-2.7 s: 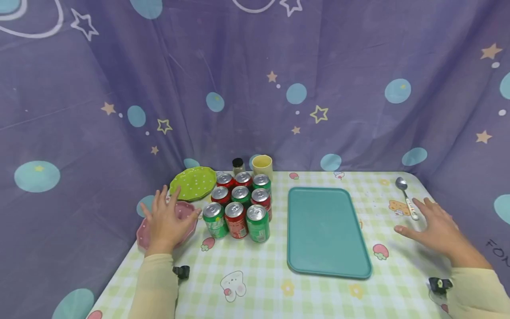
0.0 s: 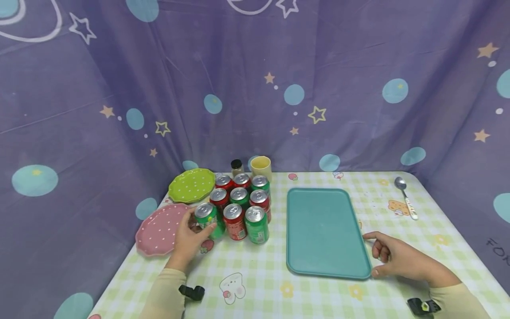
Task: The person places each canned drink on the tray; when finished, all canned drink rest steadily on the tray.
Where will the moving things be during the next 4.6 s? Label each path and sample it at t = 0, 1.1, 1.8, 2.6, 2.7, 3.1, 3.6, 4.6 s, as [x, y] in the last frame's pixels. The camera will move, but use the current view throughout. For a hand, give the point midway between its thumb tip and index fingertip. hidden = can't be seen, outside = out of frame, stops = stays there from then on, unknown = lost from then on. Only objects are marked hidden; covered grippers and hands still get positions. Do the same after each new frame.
green soda can: [210, 221] [212, 182] [284, 180] [328, 196] [331, 196] [340, 200] [345, 198] [345, 198]
left hand: [203, 215] [203, 180] [279, 176] [325, 191] [327, 191] [337, 193] [341, 191] [334, 190]

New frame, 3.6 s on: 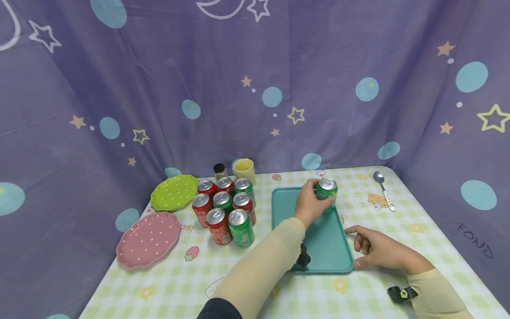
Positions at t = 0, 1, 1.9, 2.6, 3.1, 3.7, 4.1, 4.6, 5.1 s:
left hand: [321, 189] [315, 188] [262, 210] [188, 212] [203, 216] [212, 222] [214, 223] [213, 223] [206, 220]

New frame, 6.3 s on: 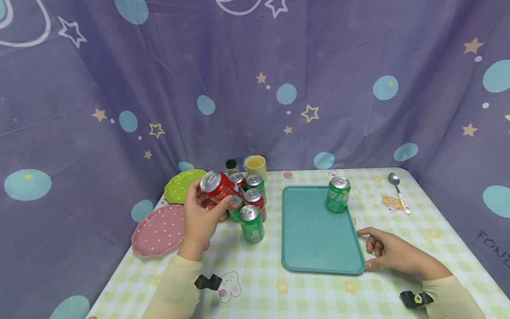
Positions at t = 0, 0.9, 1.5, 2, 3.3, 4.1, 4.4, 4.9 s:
red cola can: [222, 190] [281, 186] [307, 195] [313, 194] stops
left hand: [215, 187] [275, 181] [302, 190] [308, 188] [312, 188] [311, 179] [296, 183] [251, 204]

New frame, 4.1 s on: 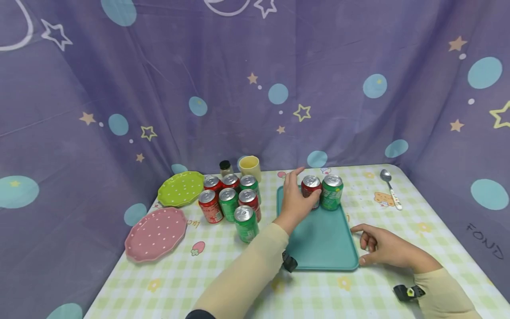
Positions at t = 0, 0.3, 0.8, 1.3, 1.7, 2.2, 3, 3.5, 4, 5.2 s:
green soda can: [246, 224] [246, 224] [246, 224] [247, 225] [246, 225] [245, 225] [243, 223] [241, 215] [257, 202] [289, 195]
left hand: [304, 178] [289, 183] [245, 204] [242, 216] [242, 221] [242, 222] [240, 220] [237, 213] [254, 200] [284, 192]

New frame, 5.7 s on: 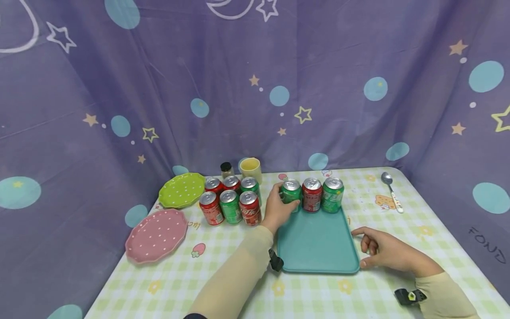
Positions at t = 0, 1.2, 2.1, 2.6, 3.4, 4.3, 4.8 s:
red cola can: [211, 208] [211, 208] [211, 208] [211, 208] [210, 208] [210, 207] [201, 202]
left hand: [286, 192] [285, 189] [235, 185] [201, 199] [207, 206] [207, 206] [197, 201]

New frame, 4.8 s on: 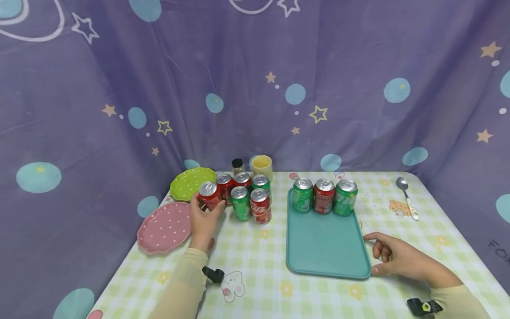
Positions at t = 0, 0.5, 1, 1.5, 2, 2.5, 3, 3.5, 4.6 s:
red cola can: [212, 197] [214, 187] [244, 185] [286, 193] [319, 205] [335, 210] [345, 214] [350, 212] [350, 212]
left hand: [208, 196] [211, 188] [242, 187] [283, 192] [316, 204] [331, 210] [340, 212] stops

